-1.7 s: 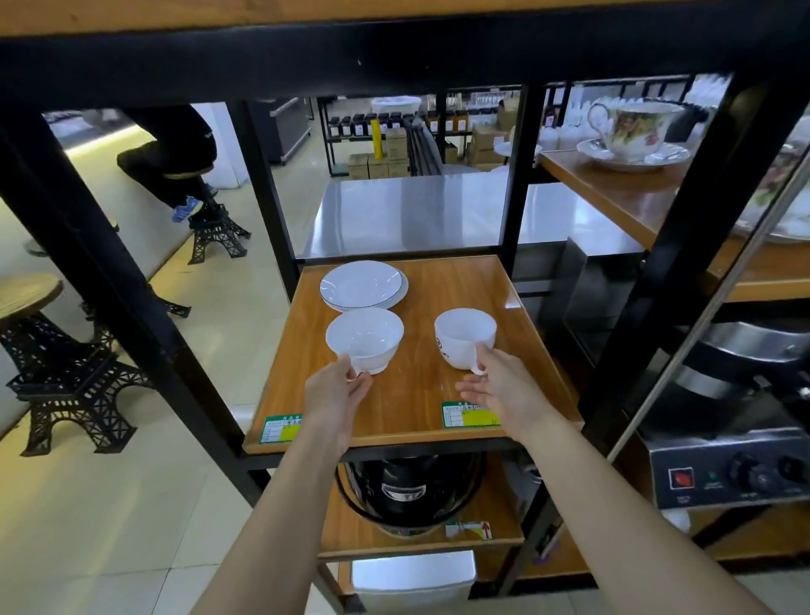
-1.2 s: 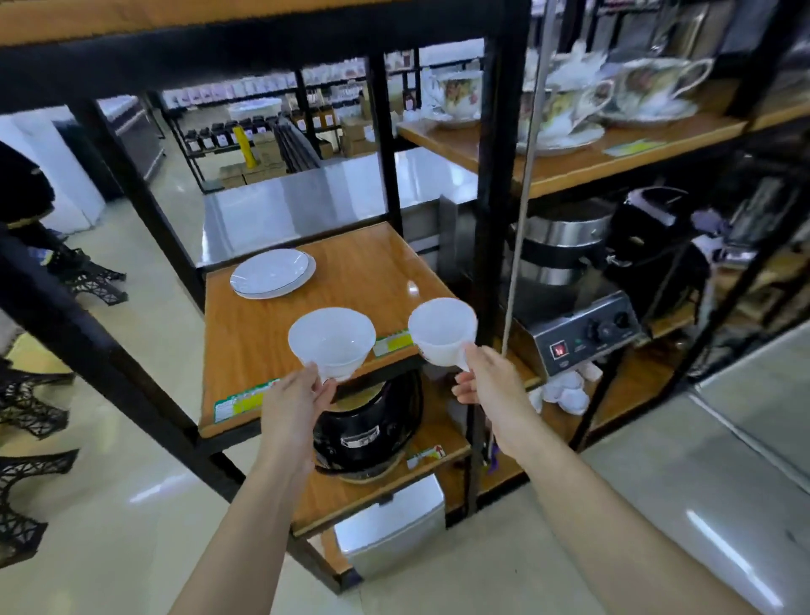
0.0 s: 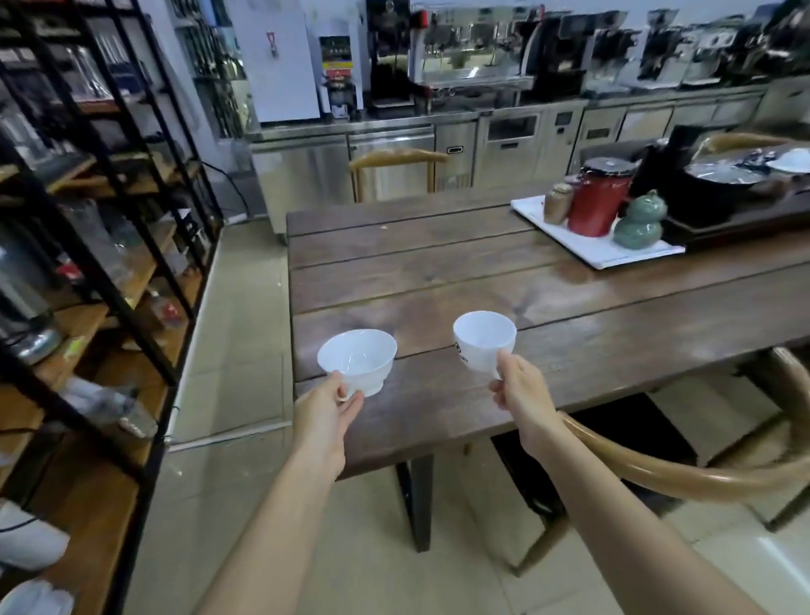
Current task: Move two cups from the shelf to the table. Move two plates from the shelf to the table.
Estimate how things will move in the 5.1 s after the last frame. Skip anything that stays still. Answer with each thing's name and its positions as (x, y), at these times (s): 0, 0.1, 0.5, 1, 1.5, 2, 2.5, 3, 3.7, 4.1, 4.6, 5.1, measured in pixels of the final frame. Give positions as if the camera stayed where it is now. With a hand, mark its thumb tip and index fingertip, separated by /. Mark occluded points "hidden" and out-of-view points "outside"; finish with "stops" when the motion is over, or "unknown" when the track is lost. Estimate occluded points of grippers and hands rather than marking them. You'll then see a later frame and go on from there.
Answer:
wide white cup: (357, 360) (376, 342) (412, 303) (421, 305) stops
small white cup with logo: (485, 340) (493, 328) (497, 301) (503, 301) stops
left hand: (343, 374)/(341, 393) (364, 354)/(358, 370) (405, 314)/(405, 313) (421, 322)/(431, 324) (428, 323)/(429, 330) (230, 459)/(179, 445) unknown
right hand: (501, 352)/(493, 374) (508, 341)/(500, 358) (509, 305)/(502, 315) (514, 311)/(506, 315) (516, 301)/(524, 310) (321, 392)/(333, 335) unknown

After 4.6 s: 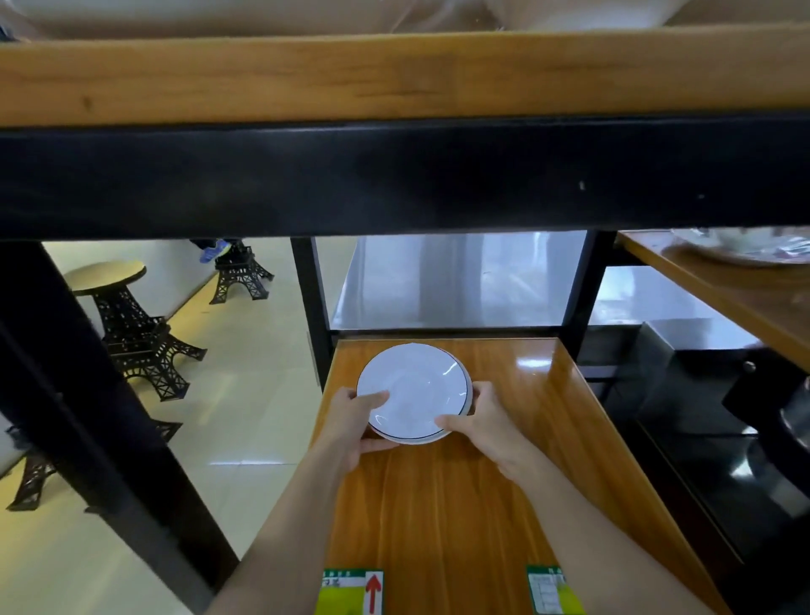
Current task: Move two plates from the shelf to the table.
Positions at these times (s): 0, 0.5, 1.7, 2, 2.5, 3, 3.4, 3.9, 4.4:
white saucer with dark rim: (413, 391) (464, 486) hidden hidden hidden hidden hidden hidden hidden
plain white saucer: (418, 398) (467, 499) hidden hidden hidden hidden hidden hidden hidden
left hand: (390, 394)/(370, 391) (434, 504)/(402, 480) unknown
right hand: (428, 417)/(458, 385) (500, 486)/(531, 469) unknown

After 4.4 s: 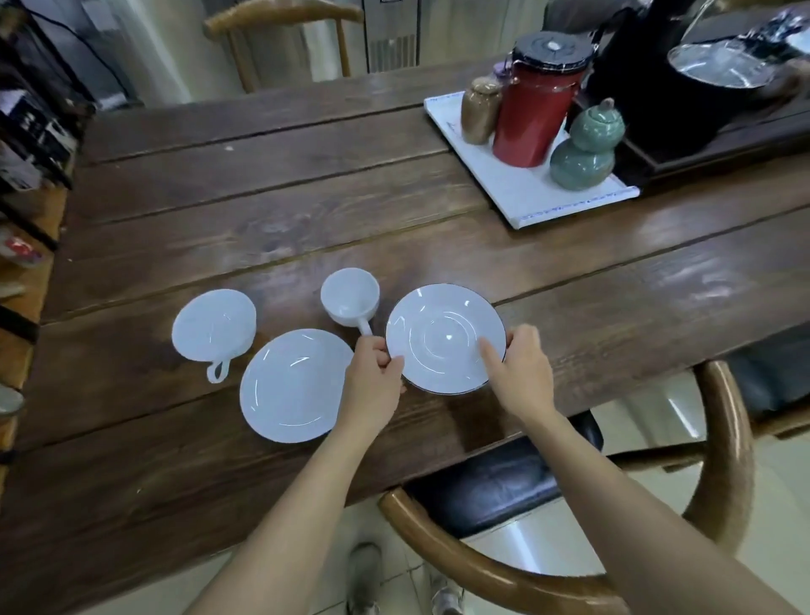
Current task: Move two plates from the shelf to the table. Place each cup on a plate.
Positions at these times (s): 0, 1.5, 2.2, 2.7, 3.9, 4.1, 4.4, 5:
wide white cup: (215, 327) (215, 327) (215, 327) (215, 327) (215, 327) (214, 324) (205, 317) (277, 364)
small white cup with logo: (351, 298) (351, 298) (411, 290) (447, 328) stops
left hand: (396, 351)/(393, 343) (350, 327)/(317, 280) (413, 320)/(392, 276) (451, 357)/(429, 311) (209, 353)/(166, 308) (212, 353)/(185, 306) (211, 350)/(174, 300) (278, 397)/(238, 348)
right hand: (480, 338)/(499, 345) (368, 322)/(365, 270) (419, 312)/(419, 273) (466, 351)/(458, 313) (239, 355)/(231, 295) (236, 356)/(222, 306) (203, 348)/(197, 290) (291, 394)/(281, 335)

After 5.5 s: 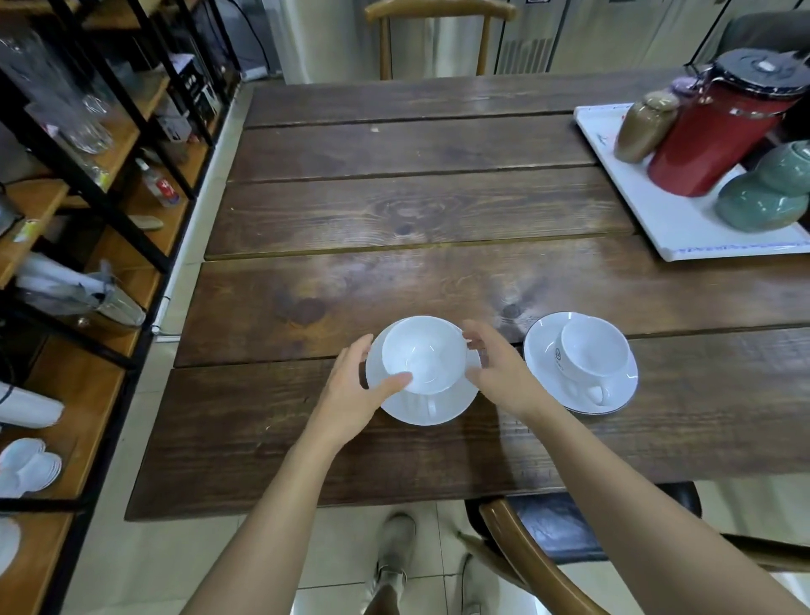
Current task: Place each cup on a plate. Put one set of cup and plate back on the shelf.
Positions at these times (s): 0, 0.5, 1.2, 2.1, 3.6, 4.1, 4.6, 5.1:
wide white cup: (424, 356) (422, 355) (266, 398) hidden hidden hidden hidden hidden
plain white saucer: (423, 378) (422, 376) (278, 418) hidden hidden hidden hidden hidden
left hand: (411, 373)/(385, 329) (393, 350)/(391, 363) (212, 412)/(209, 406) unknown
right hand: (462, 371)/(450, 325) (459, 338)/(455, 356) (309, 357)/(315, 379) unknown

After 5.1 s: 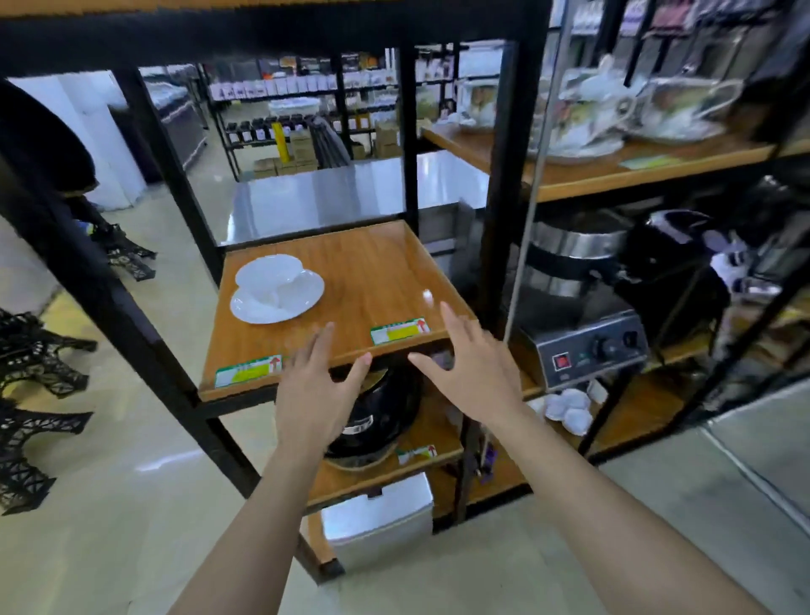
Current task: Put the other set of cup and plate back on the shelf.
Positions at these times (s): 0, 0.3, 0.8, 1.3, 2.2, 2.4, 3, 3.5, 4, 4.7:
small white cup with logo: hidden hidden hidden hidden hidden hidden hidden hidden outside (387, 354)
white saucer with dark rim: hidden hidden hidden hidden hidden hidden hidden hidden outside (388, 376)
left hand: (367, 351)/(332, 319) (583, 444)/(531, 372) outside unknown
right hand: (413, 349)/(448, 295) (654, 483)/(718, 413) unknown

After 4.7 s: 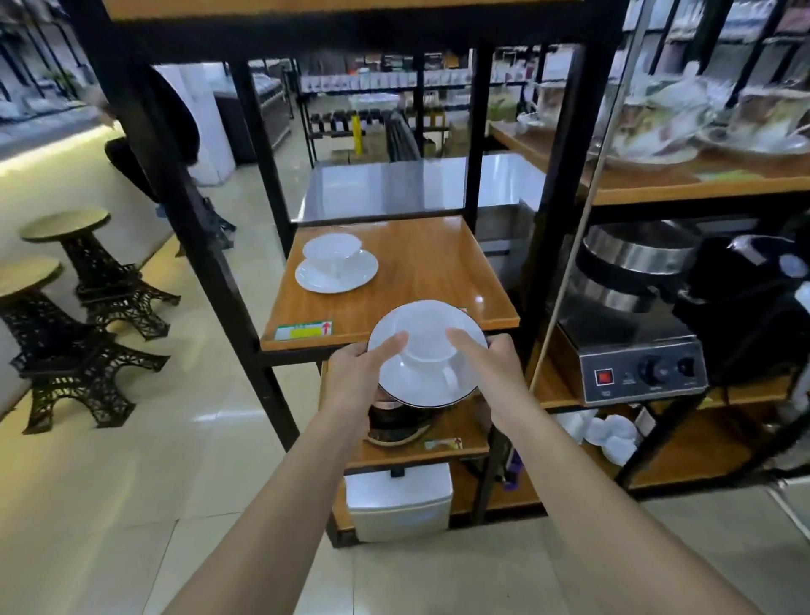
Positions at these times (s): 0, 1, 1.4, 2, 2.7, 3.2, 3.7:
small white cup with logo: (429, 337) (434, 247) (436, 247) (435, 246) stops
white saucer with dark rim: (427, 358) (435, 260) stops
left hand: (405, 332)/(397, 340) (417, 238)/(407, 253) (416, 237)/(408, 252) (429, 260)/(412, 236) (381, 221)/(375, 209) (292, 248)/(291, 248) (301, 245)/(313, 244)
right hand: (447, 329)/(465, 337) (447, 239)/(464, 253) (447, 232)/(461, 257) (447, 255)/(457, 233) (444, 210)/(447, 191) (352, 260)/(361, 236) (351, 266)/(351, 239)

